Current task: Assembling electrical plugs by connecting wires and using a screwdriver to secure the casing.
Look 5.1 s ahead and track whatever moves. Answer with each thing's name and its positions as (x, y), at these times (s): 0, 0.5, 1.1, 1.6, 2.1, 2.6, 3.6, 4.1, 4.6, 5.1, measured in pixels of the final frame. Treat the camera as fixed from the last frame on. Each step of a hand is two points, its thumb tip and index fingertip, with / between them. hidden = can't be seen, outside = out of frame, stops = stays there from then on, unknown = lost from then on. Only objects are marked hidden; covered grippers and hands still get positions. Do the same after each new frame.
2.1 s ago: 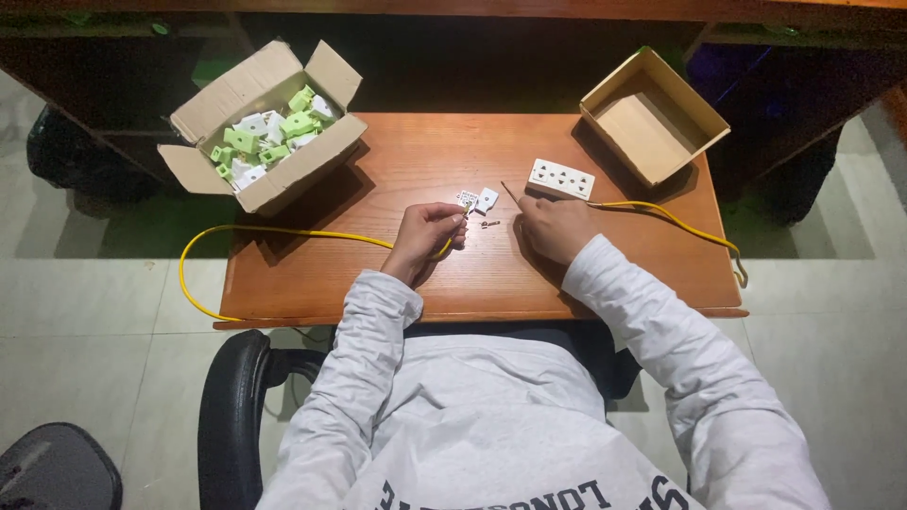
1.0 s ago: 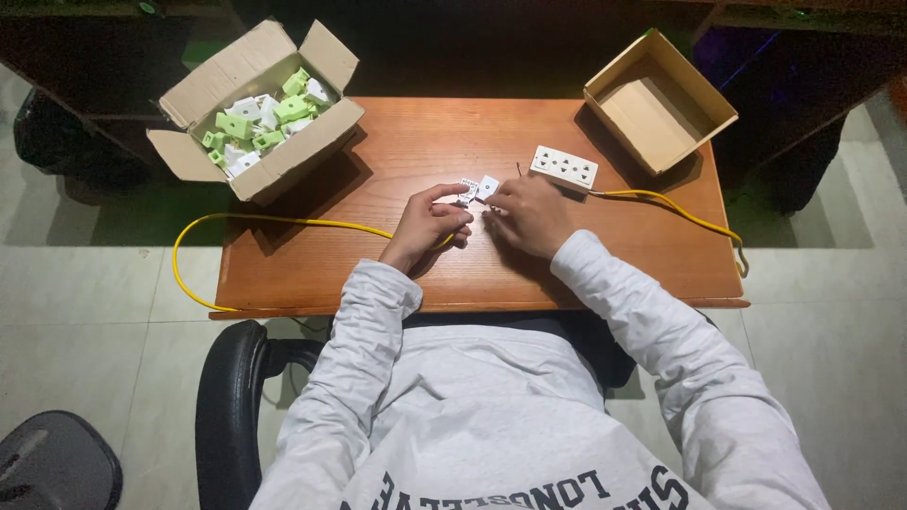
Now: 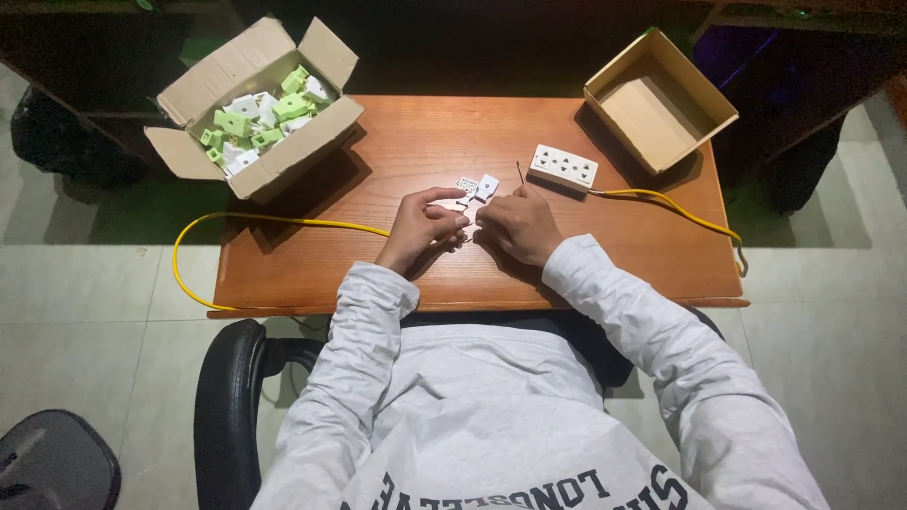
yellow and red screwdriver: (523, 180) (523, 180) (523, 180) (528, 199) (531, 186) stops
yellow cable: (251, 215) (251, 215) (232, 210) (239, 208) stops
white plug casing cover: (486, 187) (486, 187) (486, 187) (486, 186) (510, 200) stops
left hand: (465, 223)/(463, 194) (472, 238)/(476, 196) (424, 212)/(426, 173) (485, 221)/(482, 200) (486, 216)/(482, 210) (479, 208)/(480, 200) (482, 213)/(484, 207) stops
right hand: (485, 220)/(479, 218) (477, 224)/(477, 221) (493, 196)/(511, 215) (529, 212)/(537, 193) (539, 196)/(543, 182) (542, 179)/(530, 180) (521, 198)/(539, 185) (518, 194)/(537, 180) stops

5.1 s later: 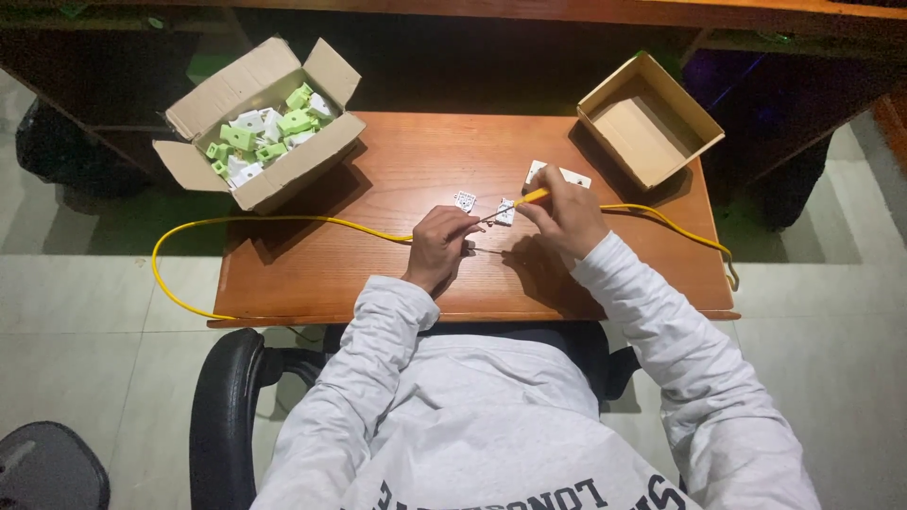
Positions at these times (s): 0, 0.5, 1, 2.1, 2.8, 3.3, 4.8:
yellow and red screwdriver: (526, 200) (528, 200) (529, 200) (539, 199) (545, 194) (539, 200) (526, 202)
left hand: (477, 226)/(479, 221) (477, 226)/(480, 221) (479, 228)/(482, 222) (490, 240)/(483, 227) (504, 225)/(496, 215) (496, 217)/(490, 214) (487, 214)/(485, 206)
right hand: (517, 205)/(530, 192) (516, 210)/(532, 189) (511, 205)/(534, 193) (524, 195)/(532, 192) (534, 190)/(541, 189) (523, 198)/(529, 194) (521, 196)/(525, 196)

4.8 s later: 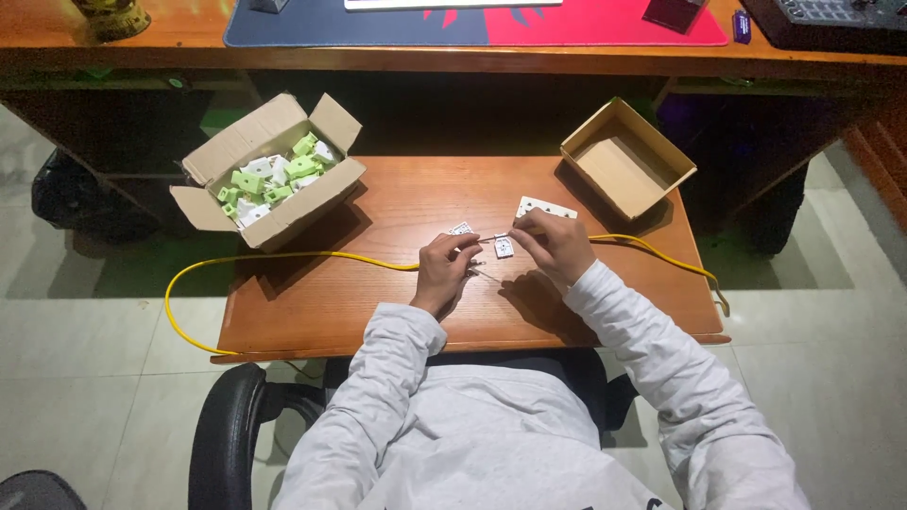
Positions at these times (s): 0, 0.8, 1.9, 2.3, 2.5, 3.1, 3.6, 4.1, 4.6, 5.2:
right hand: (511, 228)/(515, 229) (511, 235)/(512, 235) (512, 237)/(526, 222) (507, 238)/(530, 223) (512, 233)/(539, 227) (508, 237)/(530, 224) stops

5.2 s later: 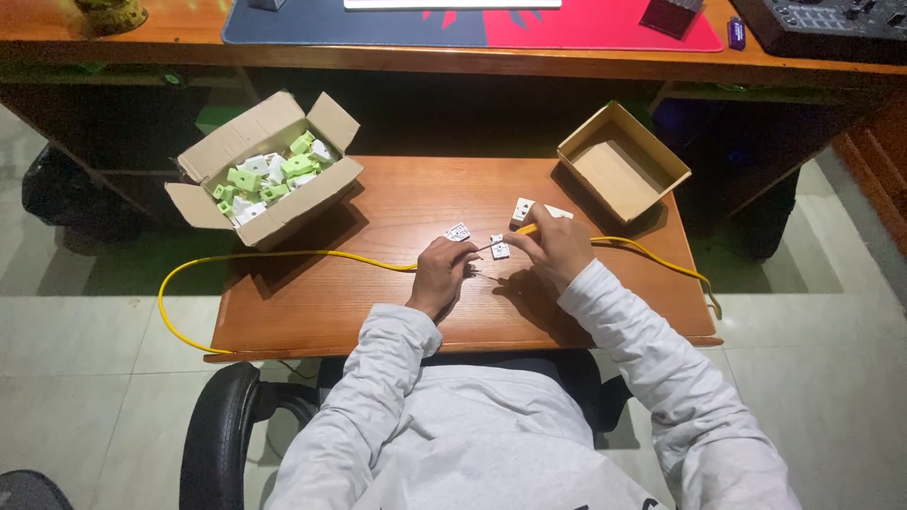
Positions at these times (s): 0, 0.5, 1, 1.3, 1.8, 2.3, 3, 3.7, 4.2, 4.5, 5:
yellow and red screwdriver: (519, 232) (531, 217) (493, 225) stops
white plug casing base: (458, 232) (458, 232) (461, 232) (461, 235) (464, 251) stops
left hand: (477, 254)/(476, 253) (465, 245)/(463, 242) (461, 231)/(458, 226) (466, 237)/(463, 232) (468, 255)/(468, 252) (464, 264)/(462, 250) (467, 263)/(468, 249) (467, 262)/(470, 253) (465, 262)/(469, 253) (459, 261)/(468, 248) (458, 266)/(466, 245)
right hand: (513, 232)/(527, 225) (521, 218)/(517, 208) (508, 244)/(508, 236) (500, 248)/(496, 235) (475, 253)/(476, 253) (479, 246)/(478, 243) (477, 249)/(481, 245) (481, 251)/(486, 247) (477, 271)/(474, 266) (467, 271)/(465, 269) (480, 251)/(482, 247)

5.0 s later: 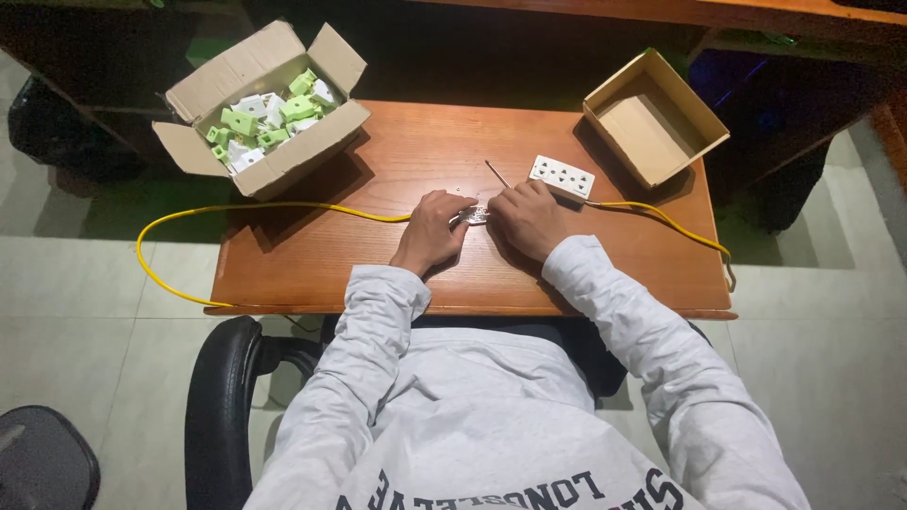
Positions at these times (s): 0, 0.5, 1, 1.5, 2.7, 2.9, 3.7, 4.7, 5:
white plug casing cover: hidden hidden hidden (510, 221) (505, 250) (504, 225) (471, 211) (475, 211) (479, 203)
left hand: (467, 226)/(476, 204) (466, 226)/(474, 206) (467, 225)/(474, 208) (467, 226)/(474, 208) (468, 226)/(475, 205) (467, 225)/(475, 204) (464, 226)/(472, 192) (475, 225)/(476, 199) (484, 218)/(484, 199)
right hand: (492, 212)/(493, 207) (486, 224)/(492, 220) (495, 223)/(486, 220) (507, 206)/(498, 203) (512, 258)/(502, 251) (498, 227)/(489, 212) (480, 221)/(476, 213) (477, 224)/(477, 201) (488, 205)/(485, 182)

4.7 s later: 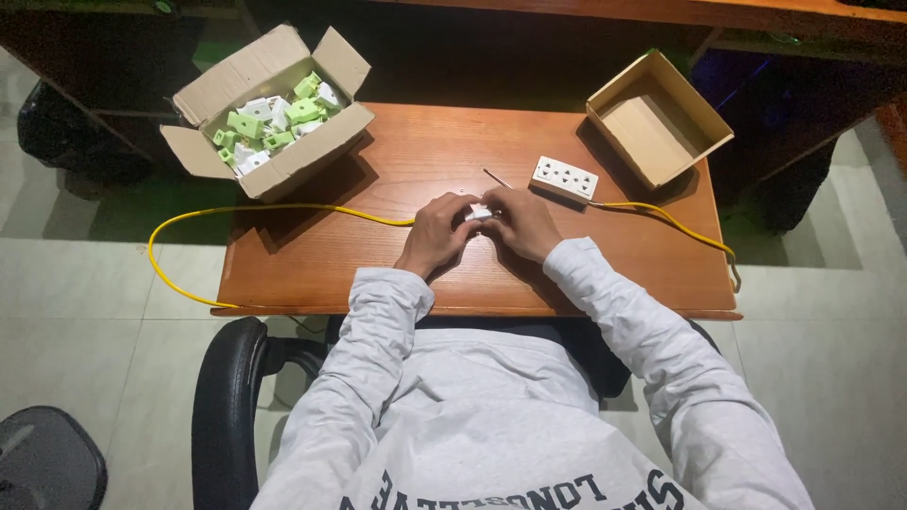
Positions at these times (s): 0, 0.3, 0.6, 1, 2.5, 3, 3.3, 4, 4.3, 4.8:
white plug casing base: (478, 215) (482, 208) (474, 199) (470, 197) (478, 211) (463, 202) (464, 202) (463, 194) stops
white plug casing cover: (479, 211) (483, 204) (472, 196) (469, 194) (478, 207) (463, 199) (464, 199) (463, 191) stops
left hand: (479, 225)/(480, 200) (488, 218)/(488, 200) (480, 209)/(479, 194) (481, 214)/(473, 191) (485, 219)/(483, 207) (472, 211)/(472, 199) (475, 211)/(475, 199) (468, 203)/(469, 188) stops
right hand: (481, 224)/(481, 202) (492, 205)/(488, 183) (501, 200)/(495, 182) (502, 219)/(505, 222) (479, 213)/(485, 171) (466, 183)/(461, 191) (464, 195)/(459, 196) (470, 182)/(468, 182) stops

